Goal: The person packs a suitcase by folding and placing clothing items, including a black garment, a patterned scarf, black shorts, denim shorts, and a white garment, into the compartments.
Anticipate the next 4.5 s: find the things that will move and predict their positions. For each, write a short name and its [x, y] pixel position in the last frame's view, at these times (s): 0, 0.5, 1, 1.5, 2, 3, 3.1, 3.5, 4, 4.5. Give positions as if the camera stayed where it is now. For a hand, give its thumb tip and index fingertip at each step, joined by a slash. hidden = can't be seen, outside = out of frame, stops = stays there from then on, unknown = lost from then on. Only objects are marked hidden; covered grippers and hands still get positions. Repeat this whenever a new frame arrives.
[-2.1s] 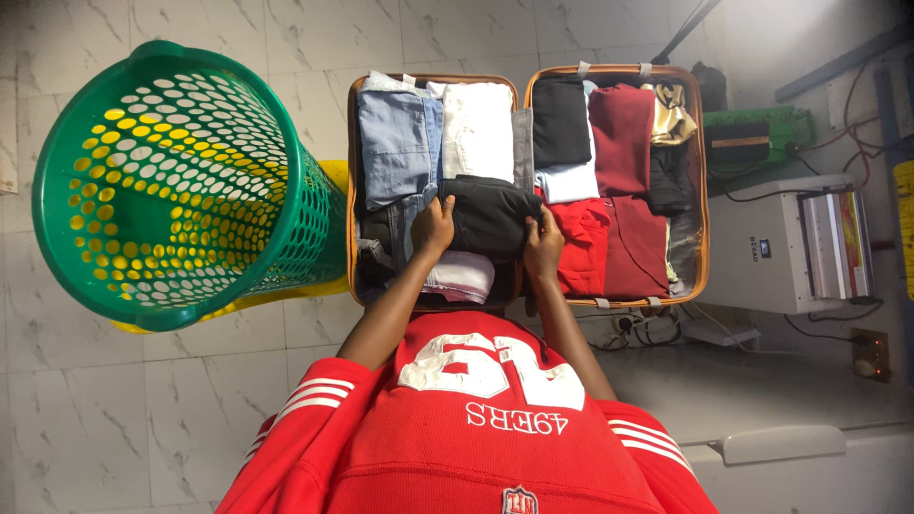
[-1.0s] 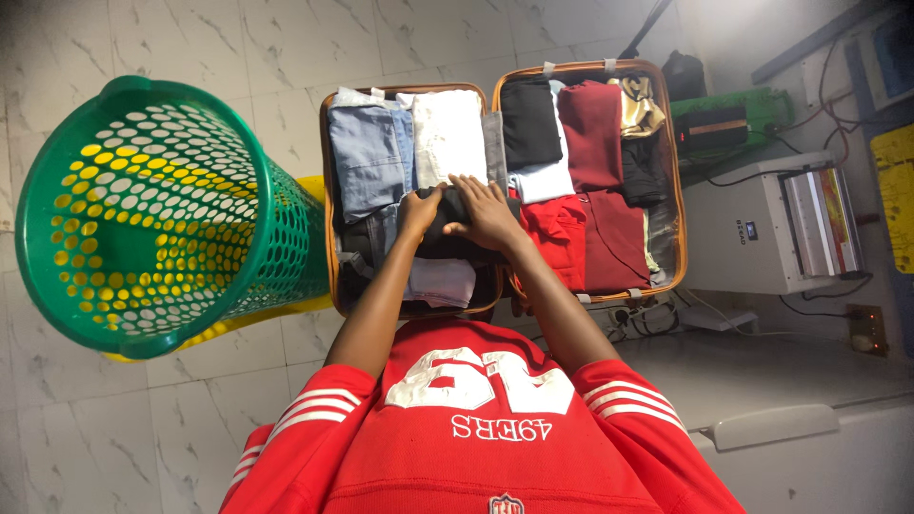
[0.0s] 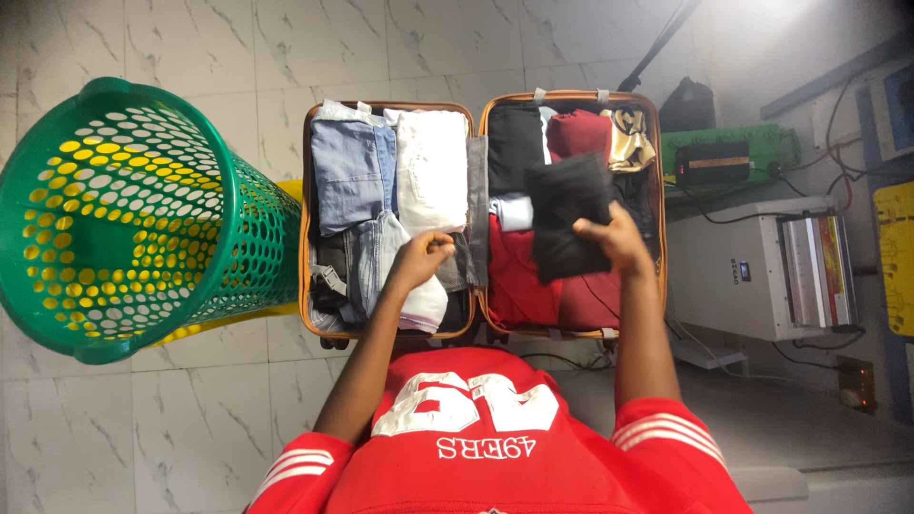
folded black garment: [570, 217] [579, 163] [587, 177] [644, 258] [647, 262] [656, 249] [657, 253] [644, 283] stops
light-wash denim shorts: [386, 268] [386, 268] [386, 268] [386, 268] [386, 268] [386, 268] [386, 268] [386, 268] [429, 269] [454, 260]
left hand: [453, 247]/[449, 241] [453, 253]/[450, 250] [459, 248]/[458, 244] [483, 250]/[482, 247] [644, 282]/[675, 242] [625, 274]/[671, 239] [626, 276]/[671, 240] [545, 287]/[545, 242] [427, 279]/[393, 268] [418, 278]/[417, 275]
right hand: [575, 226]/[577, 203] [584, 165]/[594, 143] [602, 165]/[602, 158] [664, 241]/[668, 242] [652, 243]/[651, 238] [640, 259]/[672, 254] [641, 262]/[673, 257] [611, 262]/[651, 251] [428, 299]/[453, 261] [444, 280]/[460, 261]

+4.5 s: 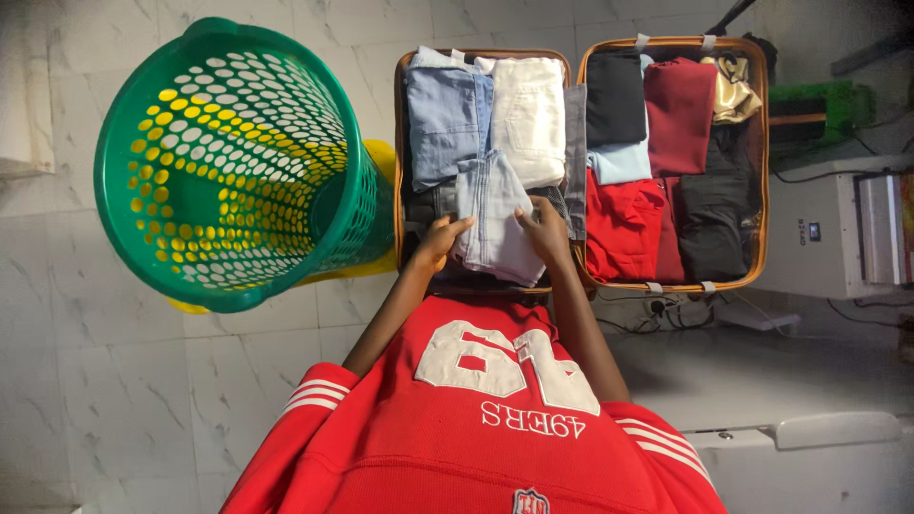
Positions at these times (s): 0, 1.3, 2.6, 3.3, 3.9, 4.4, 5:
light-wash denim shorts: [496, 221] [536, 188] [545, 167] [549, 184] [554, 197] [555, 204] [572, 185]
left hand: [474, 221]/[471, 222] [543, 156]/[537, 145] [496, 194]/[468, 199] [479, 201]/[474, 200] [499, 149]/[477, 136] [501, 147]/[471, 134] [541, 129]/[533, 130]
right hand: [506, 217]/[520, 201] [601, 143]/[611, 140] [564, 211]/[582, 194] [561, 252]/[560, 242] [582, 147]/[593, 137] [650, 157]/[682, 152] [675, 127]/[670, 136]

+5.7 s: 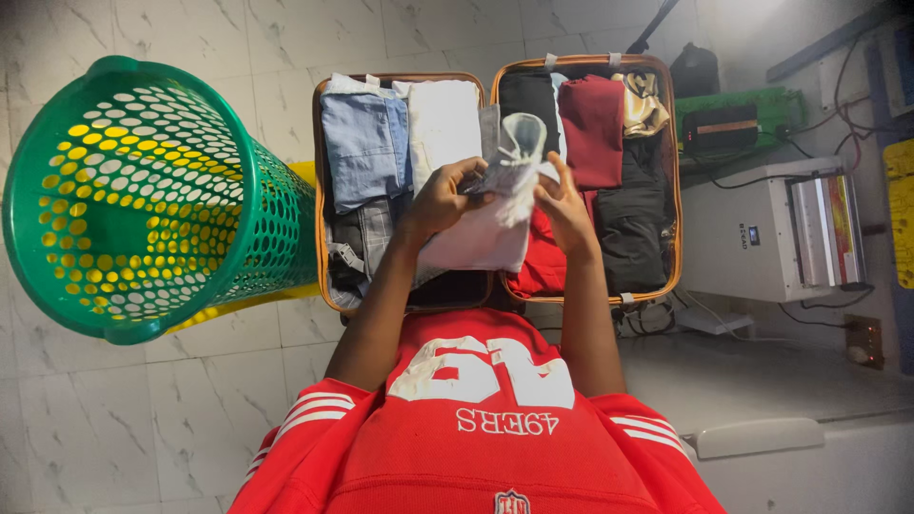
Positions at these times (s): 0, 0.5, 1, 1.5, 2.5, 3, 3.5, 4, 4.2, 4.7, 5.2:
light-wash denim shorts: [496, 200] [545, 153] [517, 237] [516, 215] [518, 204] [555, 226] [619, 182] [645, 105] [633, 116] [640, 107] [636, 115]
left hand: [495, 199]/[493, 185] [476, 169]/[484, 160] [454, 262]/[462, 248] [467, 194]/[464, 187] [499, 200]/[479, 199] [531, 213]/[535, 212] [541, 183]/[554, 201] [625, 161]/[627, 169] [616, 170]/[619, 177] [619, 173]/[610, 182] [589, 198]/[573, 187]
right hand: [536, 190]/[552, 159] [578, 204]/[595, 178] [532, 295]/[529, 278] [552, 218]/[564, 213] [503, 231]/[546, 189] [566, 264]/[564, 204] [604, 216]/[601, 189] [656, 131]/[657, 101] [640, 133]/[655, 105] [609, 100]/[627, 70] [595, 112]/[620, 79]

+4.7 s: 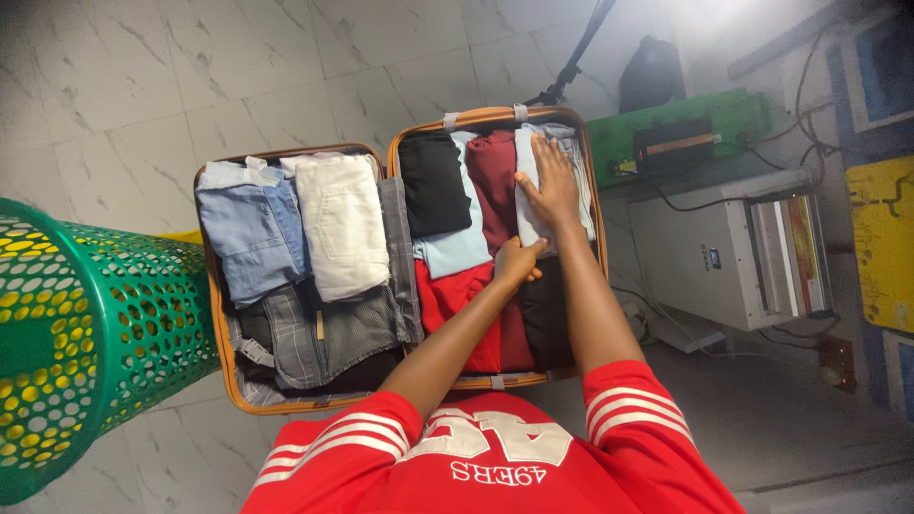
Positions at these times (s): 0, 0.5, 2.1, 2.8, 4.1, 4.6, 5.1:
light-wash denim shorts: [548, 186] [519, 226] [466, 332] stops
white frayed denim garment: [343, 226] [343, 226] [384, 221] [343, 275] [357, 296] [392, 297] [393, 253]
left hand: [542, 242]/[537, 248] [500, 289]/[486, 272] outside [299, 315]/[302, 281] [346, 367]/[339, 353] [283, 332]/[270, 281] [208, 307]/[240, 293]
right hand: [514, 177]/[534, 138] [499, 192]/[524, 153] [387, 243]/[395, 234] [344, 336]/[347, 297] [365, 384]/[331, 348] [410, 373]/[429, 356] [573, 287]/[571, 283]

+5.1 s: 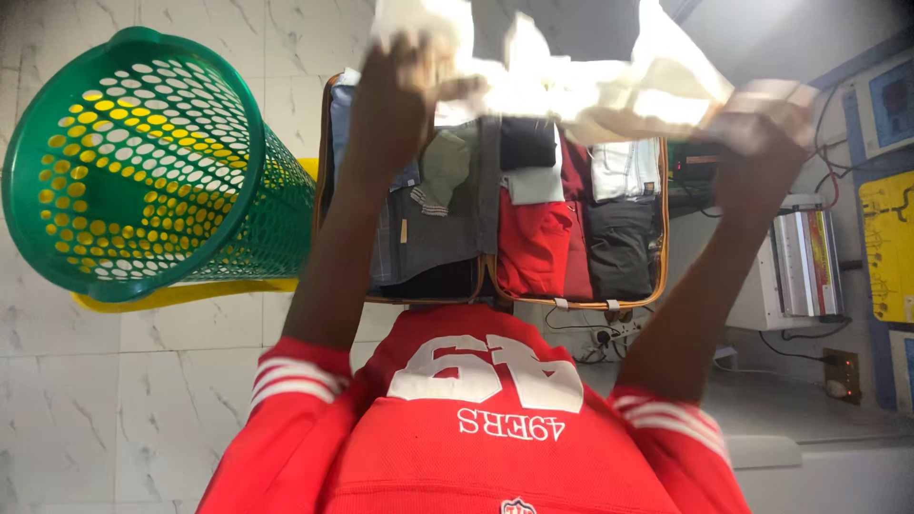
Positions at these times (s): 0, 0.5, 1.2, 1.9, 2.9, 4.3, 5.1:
white frayed denim garment: [571, 83] [502, 183] [487, 180] [492, 160] [501, 148] [490, 160] [490, 154]
left hand: [432, 83]/[465, 72] [478, 289]/[479, 252] [447, 202]/[448, 195] [466, 196]/[470, 200] [509, 130]/[500, 141] [479, 222]/[474, 219] [478, 234]/[474, 223]
right hand: [717, 123]/[715, 119] [512, 278]/[516, 256] [515, 239]/[513, 232] [494, 190]/[482, 174] [497, 185]/[494, 176] [509, 240]/[505, 238] [490, 237]/[489, 240]

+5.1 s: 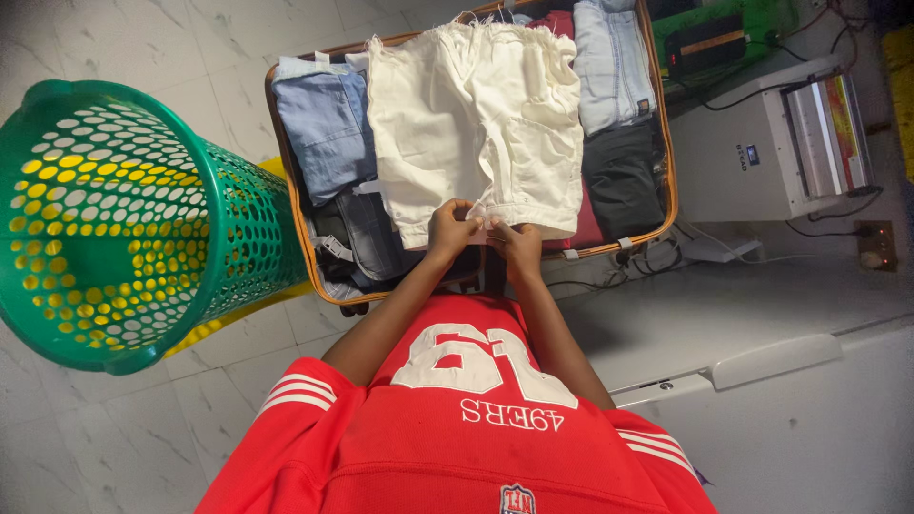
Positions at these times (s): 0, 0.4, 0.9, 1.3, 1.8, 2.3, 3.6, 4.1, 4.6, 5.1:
white frayed denim garment: [477, 131] [478, 136] [482, 144] [482, 148] [479, 154] [475, 159] [474, 139] [519, 147] [575, 71] [503, 193]
left hand: [482, 219]/[476, 208] [489, 216]/[481, 206] [496, 212]/[495, 201] [502, 217]/[502, 231] [491, 218]/[496, 220] [495, 225]/[497, 231] [411, 217]/[416, 197] [367, 64]/[356, 52] [541, 45]/outside [472, 218]/[463, 194]
right hand: [496, 221]/[495, 223] [496, 223]/[495, 229] [498, 214]/[500, 225] [507, 215]/[502, 225] [506, 215]/[499, 221] [506, 225]/[495, 229] [561, 216]/[555, 193] [684, 81]/[706, 64] [627, 67]/outside [538, 237]/[540, 220]

